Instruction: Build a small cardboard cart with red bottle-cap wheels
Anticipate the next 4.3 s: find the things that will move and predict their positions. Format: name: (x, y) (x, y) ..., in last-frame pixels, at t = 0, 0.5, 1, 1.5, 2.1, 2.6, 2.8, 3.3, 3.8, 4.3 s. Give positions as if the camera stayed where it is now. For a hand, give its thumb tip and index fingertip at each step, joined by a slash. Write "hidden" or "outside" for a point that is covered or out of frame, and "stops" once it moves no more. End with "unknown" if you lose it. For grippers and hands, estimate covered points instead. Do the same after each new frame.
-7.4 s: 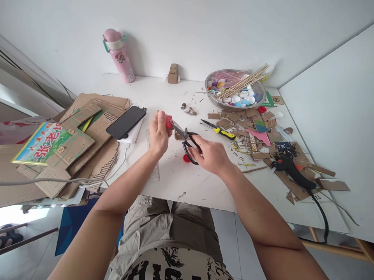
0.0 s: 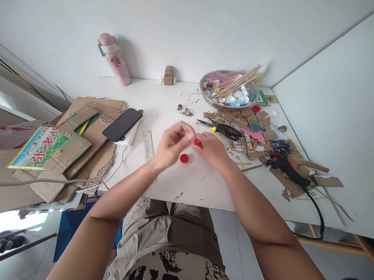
red bottle cap: (198, 143) (195, 142) (197, 141) (196, 132) (196, 132) (194, 135) stops
small cardboard cart frame with axle: (177, 136) (176, 136) (176, 136) (178, 135) (184, 138) stops
right hand: (192, 144)/(188, 142) (193, 144)/(186, 135) (192, 141)/(185, 136) (189, 134)/(192, 128) (195, 131)/(193, 127) (194, 134)/(189, 129) stops

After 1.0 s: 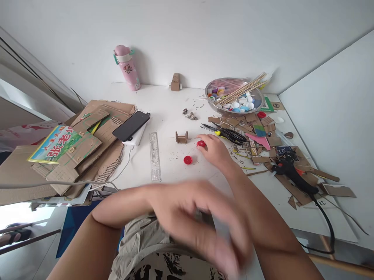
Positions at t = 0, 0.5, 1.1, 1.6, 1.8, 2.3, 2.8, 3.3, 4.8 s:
red bottle cap: (201, 145) (200, 136) (200, 136) (198, 138) stops
small cardboard cart frame with axle: (182, 138) (183, 137) (188, 141) stops
left hand: (230, 203)/(216, 202) (174, 135)/(180, 141) (185, 140)/(183, 145) (186, 142)/(185, 148) (187, 142)/(185, 148) (187, 141)/(184, 147) (185, 141)/(185, 147) (185, 141)/(184, 146) (183, 142)/(182, 147)
right hand: (195, 144)/(189, 139) (193, 137)/(196, 131) (199, 134)/(197, 130) (198, 137)/(193, 132) (198, 137)/(193, 132) (196, 137)/(193, 132) (195, 138)/(193, 132) (197, 138)/(192, 133) (190, 142)/(188, 136)

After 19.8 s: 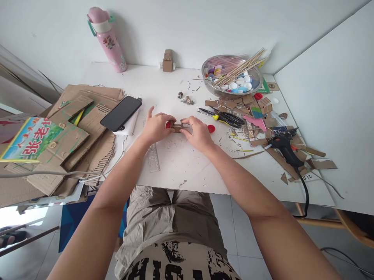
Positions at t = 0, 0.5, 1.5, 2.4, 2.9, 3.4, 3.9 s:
red bottle cap: (211, 128) (211, 128) (211, 128) (201, 121) (191, 124) (190, 124) (188, 124)
left hand: (171, 129)/(175, 126) (174, 128)/(179, 126) (175, 124)/(179, 132) (175, 126)/(175, 132) (178, 126)/(179, 132) stops
right hand: (177, 130)/(179, 127) (177, 130)/(179, 126) (179, 129)/(179, 124) (199, 117)/(194, 117) (191, 119)/(191, 126) (189, 121)/(190, 123) (184, 129)/(184, 124)

